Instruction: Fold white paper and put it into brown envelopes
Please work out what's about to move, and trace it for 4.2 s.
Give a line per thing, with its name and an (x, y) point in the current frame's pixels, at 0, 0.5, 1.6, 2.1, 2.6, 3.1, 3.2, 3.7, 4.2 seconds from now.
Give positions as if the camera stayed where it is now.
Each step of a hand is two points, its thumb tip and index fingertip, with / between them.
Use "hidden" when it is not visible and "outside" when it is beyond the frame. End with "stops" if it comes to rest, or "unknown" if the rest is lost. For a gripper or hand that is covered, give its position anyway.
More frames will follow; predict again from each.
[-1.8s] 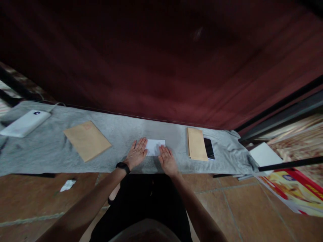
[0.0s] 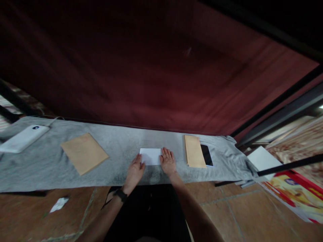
folded white paper: (150, 157) (152, 157) (152, 161) (151, 162) (152, 162) (173, 163) (173, 164) (170, 165) (164, 159)
brown envelope with red print: (85, 153) (85, 153) (85, 153) (85, 153) (94, 152) (130, 155) stops
left hand: (143, 163)/(143, 155) (146, 156)/(145, 150) (152, 165)/(152, 155) (118, 167)/(116, 156) (109, 167)/(112, 162) (141, 173)/(145, 153) (137, 173)/(142, 151) (136, 169)/(147, 148) (137, 170)/(147, 148)
right hand: (161, 157)/(162, 150) (150, 168)/(153, 155) (161, 163)/(160, 163) (161, 163)/(161, 165) (163, 164)/(163, 163) (182, 170)/(182, 170) (182, 171)/(183, 171) (180, 171)/(180, 172) (174, 165)/(174, 166)

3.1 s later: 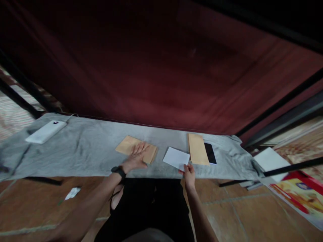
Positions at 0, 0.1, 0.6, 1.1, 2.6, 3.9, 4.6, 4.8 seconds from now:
folded white paper: (177, 159) (176, 160) (173, 160) (167, 154) (173, 157) (172, 157) (171, 152) (168, 155)
left hand: (146, 166)/(150, 148) (142, 166)/(147, 146) (142, 162)/(152, 144) (142, 163)/(152, 144) (145, 167)/(152, 146) (140, 162)/(148, 144) stops
right hand: (185, 165)/(185, 165) (185, 166)/(186, 166) (183, 166)/(183, 167) (177, 159)/(177, 160) unknown

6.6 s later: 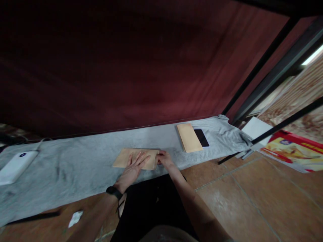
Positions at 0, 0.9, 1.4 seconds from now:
brown envelope with red print: (136, 159) (145, 153) (145, 151)
left hand: (139, 166)/(149, 156) (153, 172)/(155, 167) (149, 170)/(153, 165)
right hand: (157, 155)/(156, 154) (163, 165)/(160, 159) (156, 167)/(152, 161)

